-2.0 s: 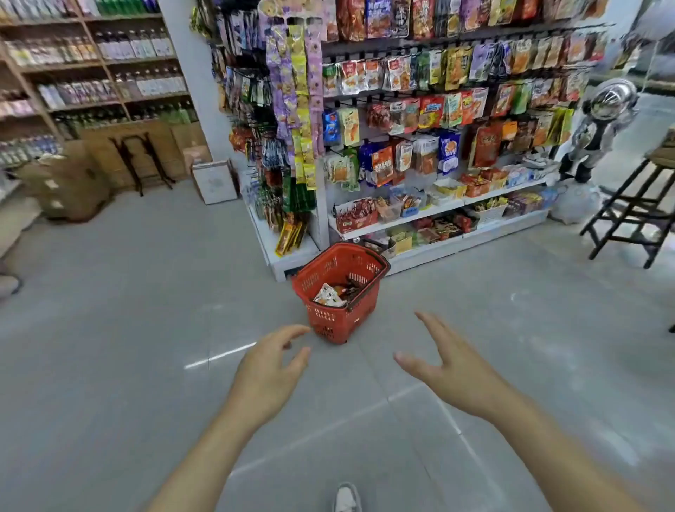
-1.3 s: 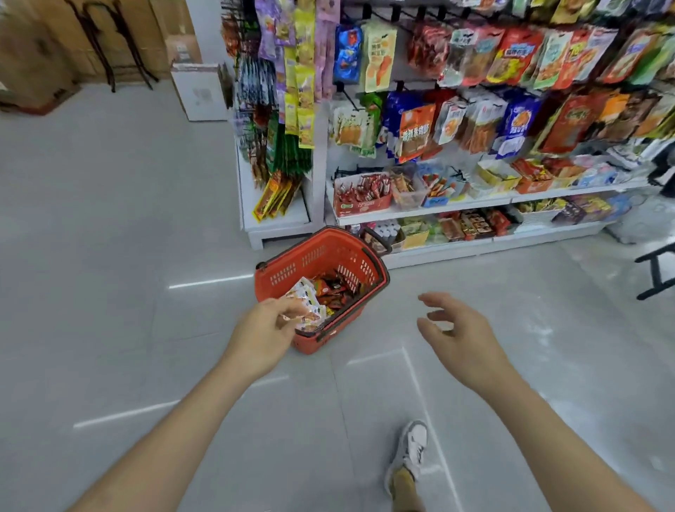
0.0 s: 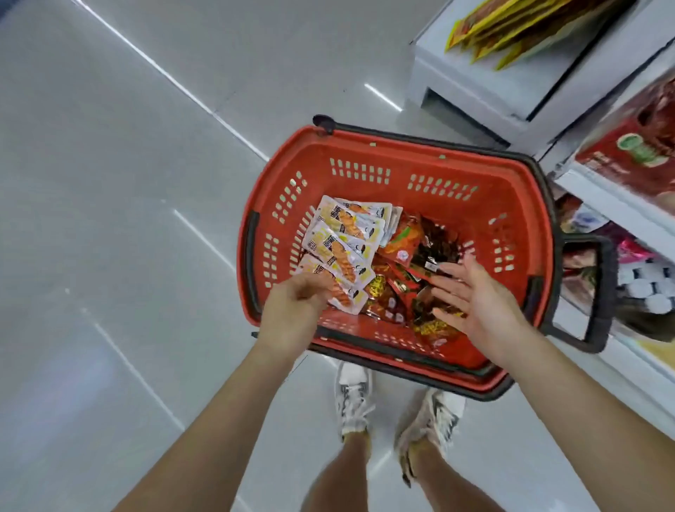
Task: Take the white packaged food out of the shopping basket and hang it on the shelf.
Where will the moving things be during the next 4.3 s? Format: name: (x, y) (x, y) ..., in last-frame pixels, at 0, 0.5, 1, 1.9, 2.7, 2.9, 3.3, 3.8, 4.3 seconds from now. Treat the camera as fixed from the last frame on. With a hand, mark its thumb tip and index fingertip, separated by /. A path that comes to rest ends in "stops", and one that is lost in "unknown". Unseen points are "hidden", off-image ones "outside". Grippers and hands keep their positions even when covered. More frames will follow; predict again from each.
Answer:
white and yellow snack packet: hidden (368, 219) (369, 219) (398, 220) hidden hidden hidden hidden hidden
white and yellow snack packet: (350, 222) (350, 222) (344, 236) (344, 197) hidden hidden hidden hidden hidden
left hand: (326, 295)/(339, 286) (343, 262)/(356, 241) (331, 258)/(339, 256) (333, 206)/(331, 182) unknown
right hand: (459, 256)/(433, 267) (374, 237)/(375, 216) (373, 244)/(376, 233) (423, 215)/(421, 218) unknown

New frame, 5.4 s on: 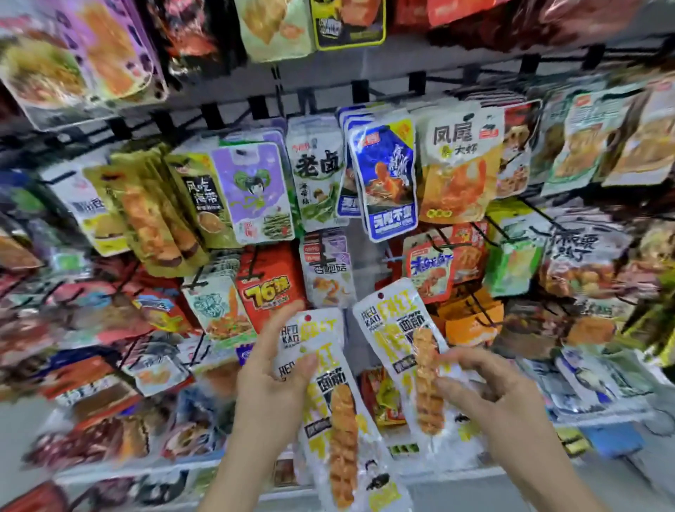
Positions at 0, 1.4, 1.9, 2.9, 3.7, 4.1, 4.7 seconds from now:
white and yellow snack packet: (419, 372) (408, 307) (393, 281) (372, 264) (366, 248) stops
white and yellow snack packet: (343, 414) (369, 370) (375, 358) (367, 360) (388, 337) (382, 347) (394, 352)
white and yellow snack packet: (311, 422) hidden hidden hidden hidden (357, 301) (375, 328)
left hand: (321, 349)/(316, 300) (367, 308)/(381, 286) (371, 296)/(376, 260) (370, 290)/(375, 249) (358, 293)/(346, 279) (345, 299)/(349, 298) (351, 311)/(354, 307)
right hand: (431, 385)/(432, 369) (402, 281)/(400, 280) (392, 263)/(389, 260) (397, 263)/(395, 265) (373, 340)/(371, 307) (370, 345)/(369, 307) (368, 344)/(374, 292)

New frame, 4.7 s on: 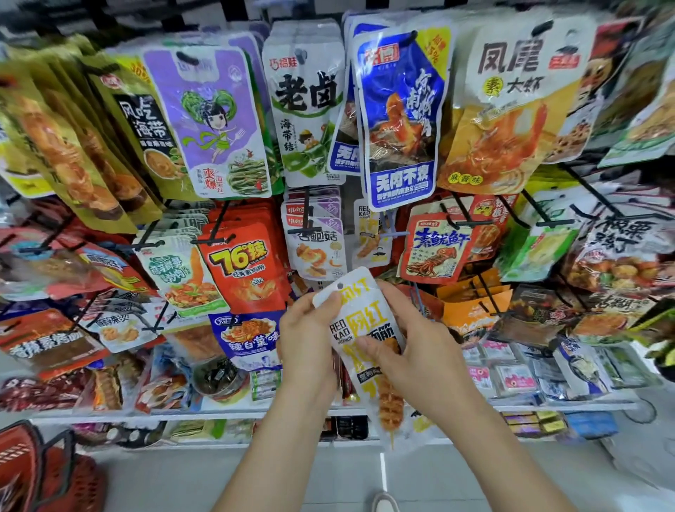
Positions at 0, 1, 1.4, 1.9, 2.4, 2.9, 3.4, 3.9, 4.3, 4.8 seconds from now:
white and yellow snack packet: (385, 364) (392, 280) (384, 257) (385, 247) (362, 215) (351, 211) stops
white and yellow snack packet: (364, 317) (359, 334) (367, 321) (362, 302) (353, 296) (379, 330) (391, 296) (384, 270) (381, 273) (387, 259)
left hand: (338, 294)/(341, 289) (355, 271)/(376, 257) (367, 254)/(384, 220) (370, 244)/(378, 209) (350, 249)/(362, 233) (360, 264)/(365, 253) (387, 257)/(385, 256) (386, 226)/(382, 221) (378, 227)/(379, 220) (357, 244)/(370, 236)
right hand: (353, 339)/(368, 276) (392, 238)/(384, 239) (386, 237)/(379, 231) (400, 234)/(397, 234) (385, 232)/(385, 207) (382, 281)/(369, 276) (396, 259)/(389, 260) (397, 234)/(391, 237) (393, 234)/(385, 234) (399, 248)/(407, 236)

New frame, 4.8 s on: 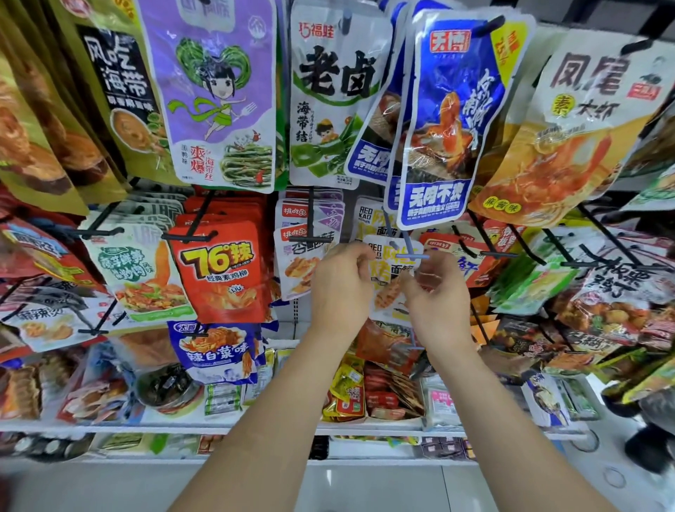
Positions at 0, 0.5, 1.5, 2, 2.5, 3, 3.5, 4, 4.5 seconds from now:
white and yellow snack packet: (390, 280) (376, 242) hidden hidden hidden hidden hidden hidden hidden
left hand: (358, 259)/(373, 252) (370, 275)/(384, 222) outside outside outside outside outside outside outside
right hand: (405, 269)/(417, 257) (393, 260)/(386, 230) outside outside outside outside outside outside outside

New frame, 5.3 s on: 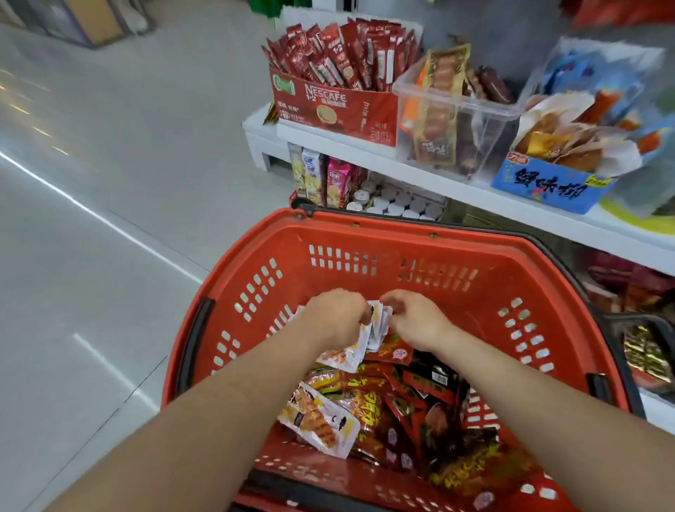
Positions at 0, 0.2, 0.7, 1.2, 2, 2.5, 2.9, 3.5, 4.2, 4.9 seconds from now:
white and yellow snack packet: hidden hidden (374, 314) (399, 287) hidden hidden hidden hidden hidden hidden
white and yellow snack packet: hidden hidden (322, 350) (309, 369) hidden hidden hidden hidden hidden hidden
white and yellow snack packet: hidden hidden (345, 323) (364, 348) hidden hidden hidden hidden hidden hidden
left hand: (347, 317)/(368, 314) (359, 328)/(363, 326) (348, 327)/(338, 309) (381, 302)/(374, 289) unknown
right hand: (390, 317)/(378, 301) (384, 315)/(370, 304) (397, 297)/(388, 293) (387, 266)/(380, 263) unknown

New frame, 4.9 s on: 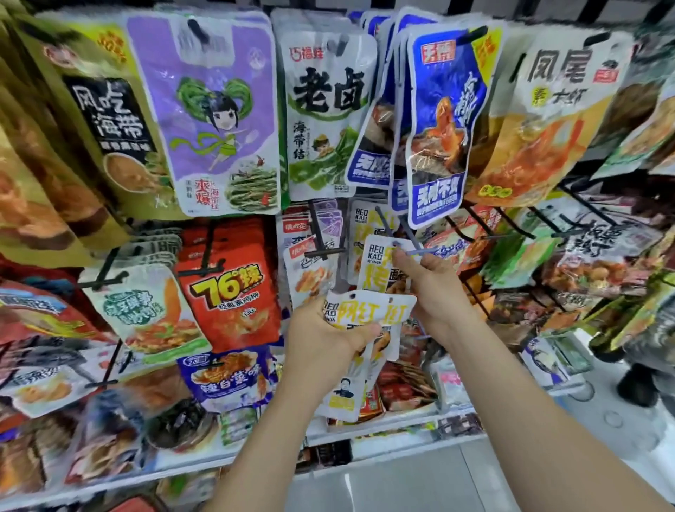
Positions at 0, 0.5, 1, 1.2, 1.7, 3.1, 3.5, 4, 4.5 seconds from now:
white and yellow snack packet: (385, 272) (382, 257) (380, 250) (380, 250) (380, 250) hidden hidden hidden hidden
white and yellow snack packet: (384, 338) (396, 339) (432, 367) (447, 358) (440, 284) (406, 223) (406, 223) hidden hidden
white and yellow snack packet: (346, 354) (353, 352) (369, 369) (372, 361) (374, 357) (395, 313) (400, 298) (397, 290) (383, 254)
left hand: (380, 321)/(364, 310) (381, 319)/(364, 296) (386, 304)/(375, 286) (374, 295)/(368, 292) (397, 298)/(393, 313) (401, 256)/(402, 260) (400, 238)/(398, 237) (385, 238)/(389, 229) (373, 251)/(375, 226)
right hand: (393, 249)/(383, 257) (394, 248)/(398, 279) (405, 305)/(394, 307) (416, 313)/(416, 308) (419, 261)/(413, 262) (411, 272)/(398, 273) (408, 254)/(399, 250) (405, 245)/(401, 263) (402, 267)/(386, 239)

